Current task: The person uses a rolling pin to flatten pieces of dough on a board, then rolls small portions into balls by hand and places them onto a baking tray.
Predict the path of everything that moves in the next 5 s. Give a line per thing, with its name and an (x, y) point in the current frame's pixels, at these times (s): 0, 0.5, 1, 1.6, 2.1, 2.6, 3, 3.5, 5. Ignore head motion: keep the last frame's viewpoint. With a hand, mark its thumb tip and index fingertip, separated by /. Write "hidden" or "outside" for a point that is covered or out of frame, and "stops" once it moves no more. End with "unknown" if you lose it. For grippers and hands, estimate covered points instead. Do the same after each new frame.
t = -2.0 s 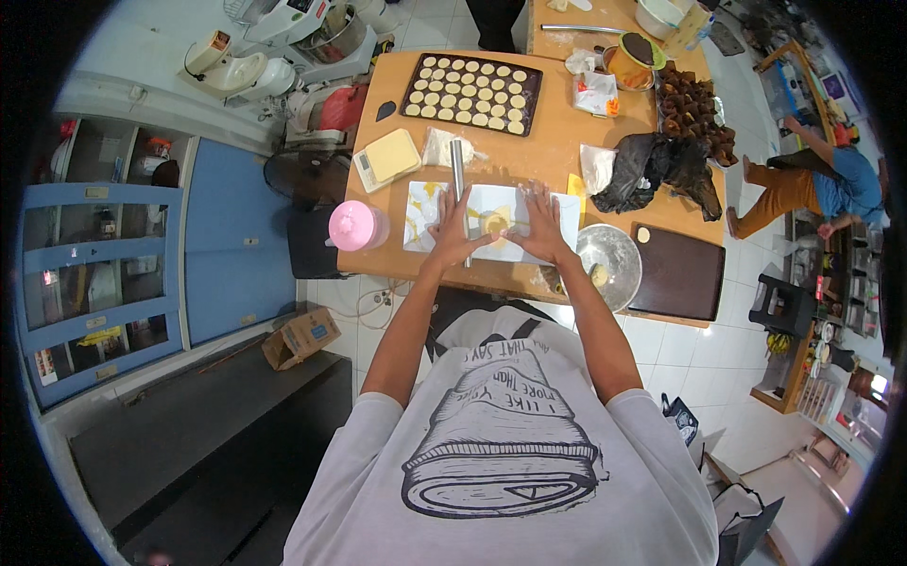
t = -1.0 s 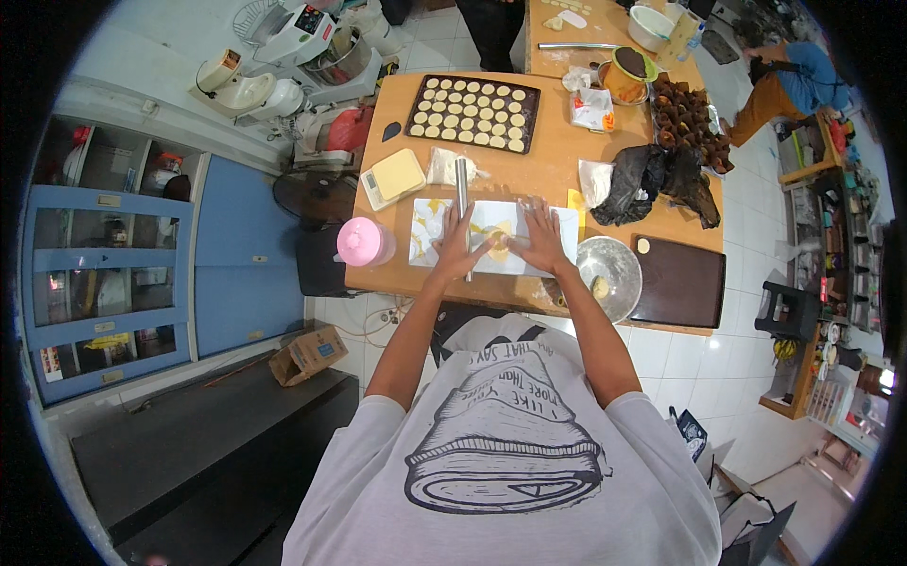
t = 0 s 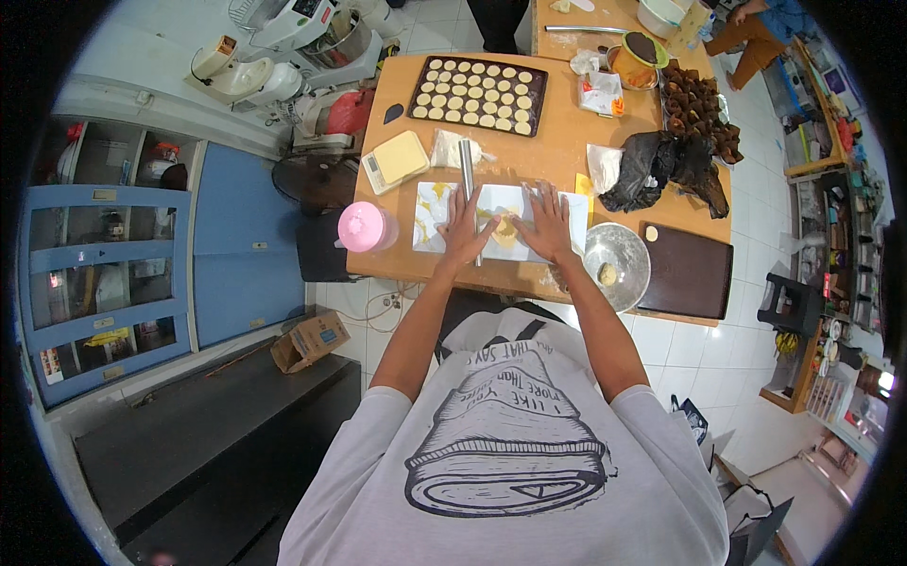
left hand: (500, 221)/(478, 186) (501, 218)/(480, 185) (501, 223)/(480, 187) (507, 230)/(480, 186) (503, 228)/(479, 186) (481, 208)/(478, 186) (480, 207)/(479, 189) (450, 197)/(458, 187) (485, 200)/(510, 200)

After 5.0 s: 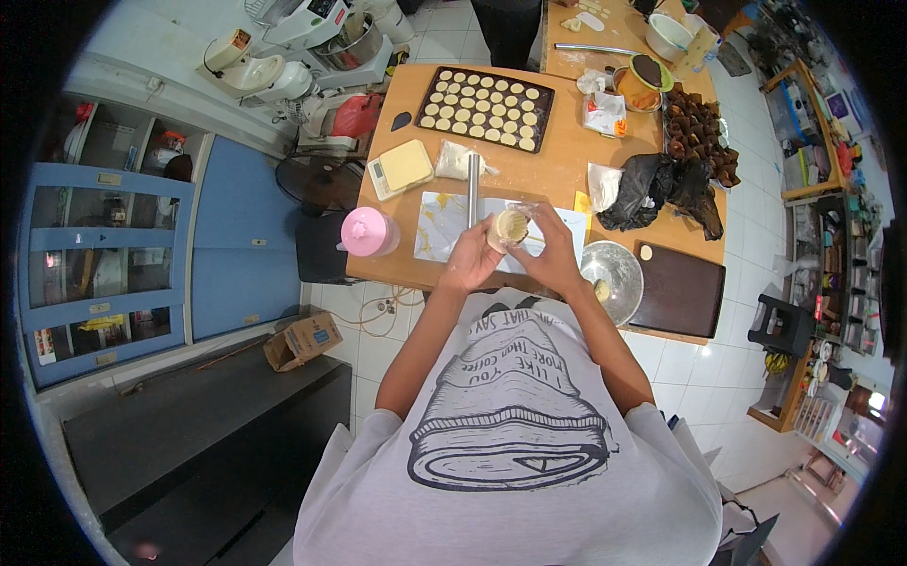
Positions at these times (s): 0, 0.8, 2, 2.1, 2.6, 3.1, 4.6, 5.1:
round cookie cutter: (513, 225) (547, 241) hidden hidden hidden hidden hidden hidden
left hand: (487, 213)/(511, 214) (487, 218)/(511, 217) (492, 223)/(510, 218) (490, 222)/(510, 217) (487, 219)/(506, 212) (489, 222)/(506, 216) (501, 231)/(504, 221) (495, 229)/(497, 216)
right hand: (512, 244)/(520, 210) (545, 236)/(552, 213) (531, 229)/(530, 213) (531, 228)/(529, 214) (533, 231)/(531, 212) (530, 228)/(522, 227) (517, 241)/(517, 240) (519, 239)/(519, 237)

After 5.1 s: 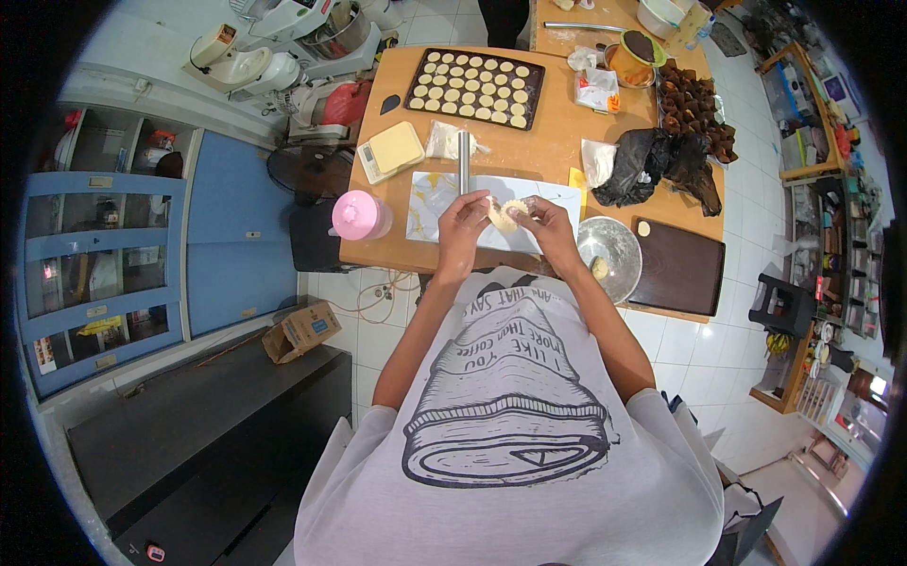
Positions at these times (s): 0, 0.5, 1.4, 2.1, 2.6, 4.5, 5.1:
flat round dough piece: (514, 211) (515, 215) (560, 199) (526, 247) (582, 335) (657, 233) (659, 231)
left hand: (487, 205)/(489, 192) (503, 215)/(501, 187) (489, 207)/(482, 189) (509, 247)/(513, 234) (542, 314)/(551, 309) (617, 294)/(615, 294) (621, 296)/(619, 296)
right hand: (512, 215)/(512, 213) (512, 217)/(511, 211) (558, 196)/(558, 192) (544, 242)/(532, 233) (609, 331)/(591, 321) (653, 236)/(654, 226) (655, 239)/(658, 229)

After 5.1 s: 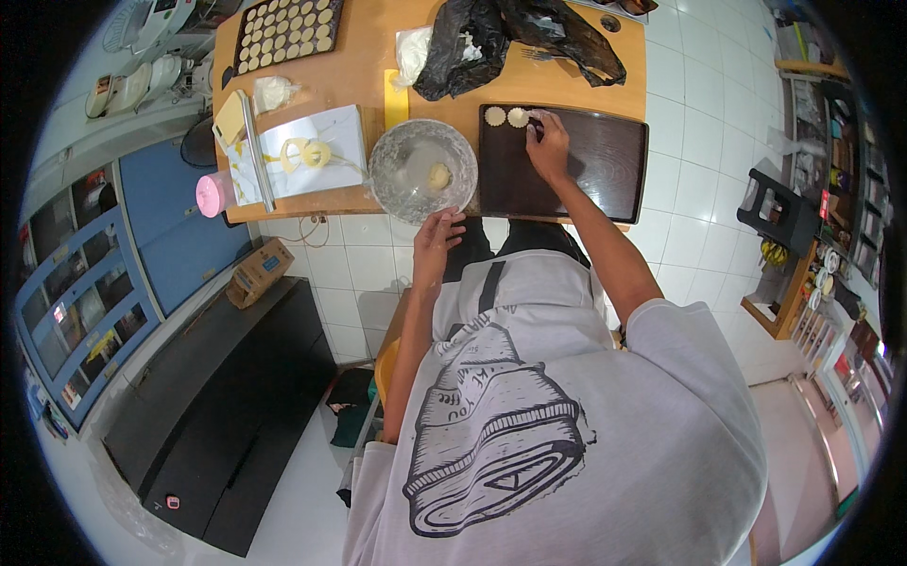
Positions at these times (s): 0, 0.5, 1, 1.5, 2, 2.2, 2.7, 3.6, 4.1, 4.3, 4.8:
small dough lump: (441, 175) (441, 175) (441, 175) (441, 175) (441, 175) (441, 175) (447, 175) (395, 173) (379, 167) (347, 172) (342, 171)
right hand: (531, 126)/(533, 112) (515, 130)/(533, 107) (515, 128)/(531, 108) (523, 135)/(534, 114) (554, 163)/(561, 151) (545, 161)/(549, 149) (438, 183)/(460, 165) (410, 182)/(421, 164) (430, 144)/(431, 127) (351, 156)/(340, 135) (442, 107)/(405, 143)

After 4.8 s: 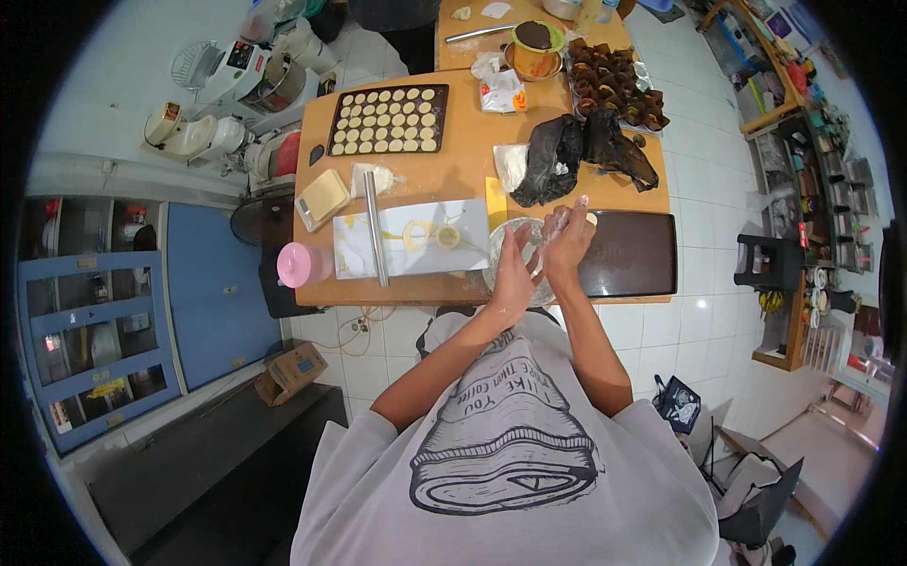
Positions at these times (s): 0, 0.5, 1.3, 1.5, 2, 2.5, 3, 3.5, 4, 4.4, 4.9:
small dough lump: (513, 240) (510, 239) (513, 248) (513, 251) (514, 256) (525, 268) (535, 263) (578, 301) (580, 281) (532, 258) (406, 224)
left hand: (502, 228)/(529, 227) (493, 208)/(510, 231) (520, 227)/(538, 231) (522, 236)/(537, 239) (501, 227)/(523, 247) (511, 230)/(525, 279) (535, 232)/(522, 247) (528, 251)/(520, 256) (519, 263)/(519, 252) (490, 267)/(492, 259) (365, 251)/(373, 249)
right hand: (584, 200)/(556, 225) (510, 247)/(532, 207) (578, 216)/(557, 227) (563, 229)/(541, 247) (515, 268)/(517, 245) (520, 268)/(532, 259) (536, 250)/(532, 262) (578, 281)/(570, 304) (581, 285)/(578, 280) (525, 265)/(520, 254) (415, 226)/(414, 220)

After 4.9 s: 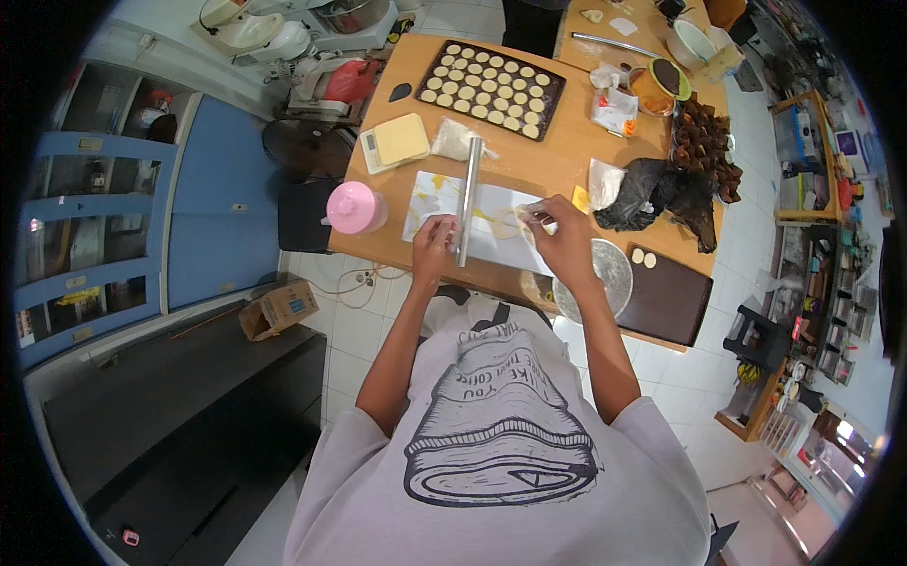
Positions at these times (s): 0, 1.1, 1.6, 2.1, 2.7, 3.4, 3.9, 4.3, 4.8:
steel rolling pin: (468, 201) (463, 196) (459, 195) (459, 177) stops
small dough lump: (527, 215) hidden hidden (471, 222) (468, 218) hidden hidden hidden hidden
left hand: (449, 219)/(456, 219) (472, 199)/(479, 203) (471, 205)/(476, 210) (480, 179)/(520, 209) (472, 174)/(472, 200) (467, 164)/(524, 157) (457, 160)/(533, 153) (482, 182)/(534, 168) (467, 159)/(548, 153)
right hand: (531, 220)/(532, 213) (515, 230)/(514, 211) (517, 234)/(515, 216) (479, 237)/(487, 222) (491, 216)/(507, 189) (449, 216)/(483, 164) (514, 185)/(545, 134) (458, 245)/(519, 172) (507, 190)/(560, 136)

